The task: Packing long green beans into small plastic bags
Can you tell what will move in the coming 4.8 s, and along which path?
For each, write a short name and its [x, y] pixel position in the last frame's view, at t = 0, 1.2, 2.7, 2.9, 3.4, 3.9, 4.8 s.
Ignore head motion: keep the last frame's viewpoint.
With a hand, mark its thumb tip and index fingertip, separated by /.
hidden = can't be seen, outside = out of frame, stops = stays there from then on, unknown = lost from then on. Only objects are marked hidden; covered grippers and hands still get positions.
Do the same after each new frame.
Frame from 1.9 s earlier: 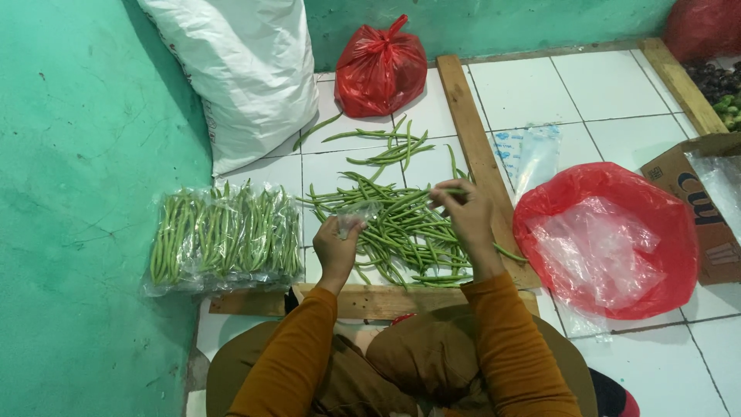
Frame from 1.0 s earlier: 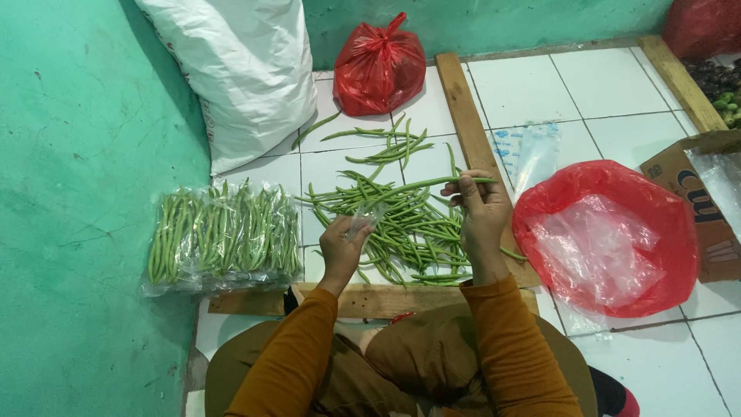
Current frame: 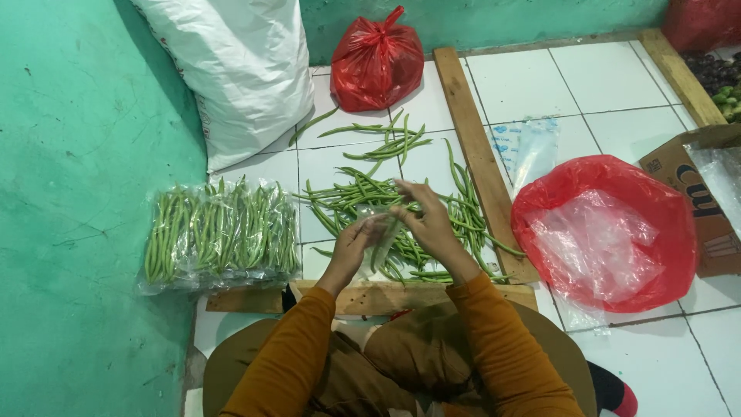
small clear plastic bag: [380, 235] [353, 209] [359, 208] [359, 208] [364, 211] [394, 226] [381, 222]
long green bean: [387, 232] [364, 199] hidden hidden hidden hidden hidden
long green bean: hidden hidden [437, 175] [433, 178] [422, 186] [402, 225] [389, 215]
left hand: [372, 217]/[385, 212] [364, 222]/[358, 210] [362, 226]/[358, 216] [362, 225]/[358, 216] [365, 228]/[362, 218] [397, 249]/[394, 232] [362, 215]/[371, 205]
right hand: [390, 208]/[395, 180] [386, 252]/[382, 245] [515, 159]/[505, 162] [507, 160]/[497, 163] [492, 160]/[485, 165] [423, 185]/[432, 175] [372, 223]/[378, 227]

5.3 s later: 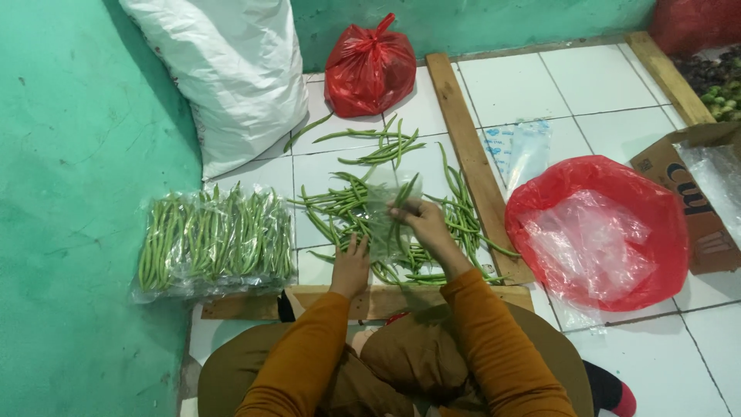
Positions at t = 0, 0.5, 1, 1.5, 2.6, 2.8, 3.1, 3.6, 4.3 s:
small clear plastic bag: [391, 215] [390, 217] [399, 212] [378, 228] [363, 236] [364, 233] [371, 233] [367, 233] [377, 223]
long green bean: hidden hidden [347, 221] [292, 200] [327, 209] [346, 213] [345, 215] [359, 222] hidden
left hand: [365, 271]/[367, 257] [366, 270]/[367, 258] [353, 217]/[348, 210] [277, 196]/[267, 204] [322, 204]/[315, 212] [338, 204]/[332, 208] [334, 202]/[327, 204] [343, 205]/[332, 204] [378, 221]/[348, 186]
right hand: [387, 213]/[389, 207] [382, 218]/[382, 209] [393, 207]/[394, 203] [378, 230]/[379, 229] [370, 242]/[367, 236] [372, 236]/[368, 231] [370, 228]/[368, 222] [368, 232]/[374, 234] [380, 214]/[377, 208]

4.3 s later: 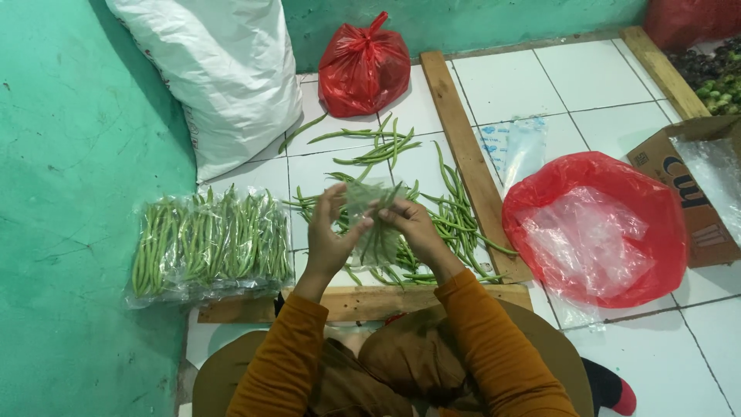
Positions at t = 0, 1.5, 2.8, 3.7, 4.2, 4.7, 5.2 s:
small clear plastic bag: [374, 222] [399, 208] [390, 214] [378, 222] [377, 223] [363, 233] [373, 237]
long green bean: hidden hidden [310, 178] [326, 197] [323, 208] [336, 224] hidden
left hand: [375, 221]/[344, 186] [367, 272]/[370, 262] [300, 196]/[266, 176] [307, 204]/[250, 159] [303, 214]/[257, 158] [330, 217]/[294, 159] [365, 226]/[368, 184]
right hand: [377, 213]/[374, 207] [386, 204]/[388, 195] [375, 210]/[378, 207] [369, 227]/[367, 215] [370, 223]/[363, 211] [366, 236]/[358, 227] [360, 227]/[364, 234]

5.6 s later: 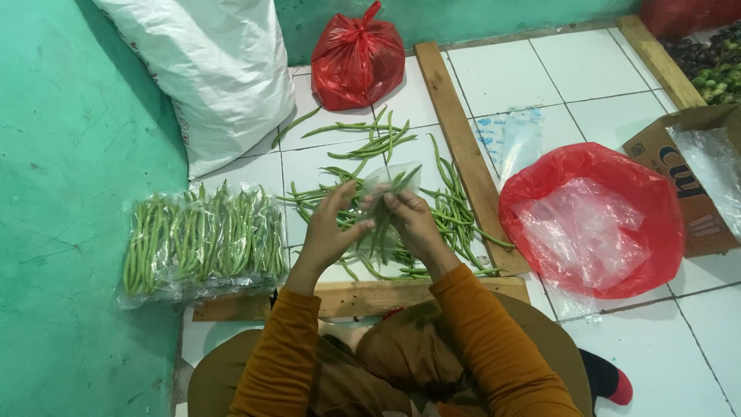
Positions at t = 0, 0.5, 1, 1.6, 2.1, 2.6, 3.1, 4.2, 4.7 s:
small clear plastic bag: [387, 212] [391, 205] [414, 195] [398, 203] [396, 203] [399, 205] [375, 211] [361, 219] [360, 224]
long green bean: hidden hidden hidden hidden [367, 261] [336, 198] [284, 173] [325, 213] [347, 225]
left hand: [374, 227]/[355, 182] [387, 227]/[379, 231] [362, 224]/[359, 219] [375, 274]/[372, 256] [367, 240]/[372, 242] [320, 185]/[316, 189] [222, 166]/[229, 168] [305, 199]/[301, 195] [328, 200]/[322, 190]
right hand: [383, 194]/[376, 189] [379, 205]/[378, 192] [404, 187]/[408, 178] [384, 202]/[387, 189] [384, 202]/[387, 189] [387, 190]/[387, 185] [364, 210]/[366, 214] [361, 221]/[353, 221] [353, 221]/[343, 223]

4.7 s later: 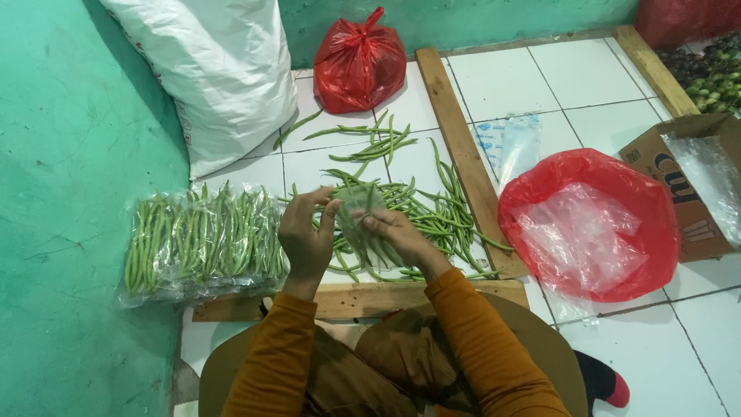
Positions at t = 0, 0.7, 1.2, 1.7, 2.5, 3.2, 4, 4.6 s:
small clear plastic bag: [367, 225] [394, 208] [401, 204] [405, 206] [403, 207] [377, 218] [369, 222] [363, 231]
long green bean: [338, 270] hidden hidden [326, 267] [350, 218] [274, 189] [317, 203] [325, 205]
left hand: [336, 200]/[330, 190] [380, 231]/[377, 226] [388, 233]/[382, 221] [366, 278]/[363, 273] [338, 214]/[343, 208] [226, 191]/[220, 187] [296, 194]/[291, 187] [300, 192]/[276, 172]
right hand: [360, 221]/[349, 224] [399, 187]/[393, 181] [380, 207]/[386, 197] [384, 207]/[388, 194] [384, 200]/[382, 196] [374, 211]/[373, 222] [380, 211]/[366, 207] [366, 215]/[347, 216]

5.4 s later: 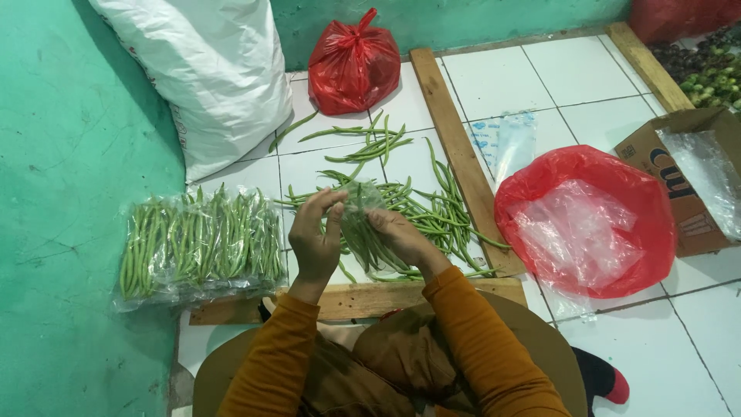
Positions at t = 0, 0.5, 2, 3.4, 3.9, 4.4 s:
small clear plastic bag: [368, 226] [376, 215] [404, 207] [389, 215] [374, 221] [363, 228]
long green bean: [339, 262] hidden [338, 258] [303, 198] [275, 195] [297, 201]
left hand: [339, 203]/[341, 194] [363, 213]/[331, 173] [340, 258]/[342, 249] [282, 188]/[278, 190] [233, 185]/[230, 186] [273, 185]/[266, 186]
right hand: [370, 209]/[349, 208] [384, 196]/[368, 196] [389, 192]/[396, 192] [376, 207]/[379, 207] [363, 224]/[366, 225] [359, 230]/[358, 234]

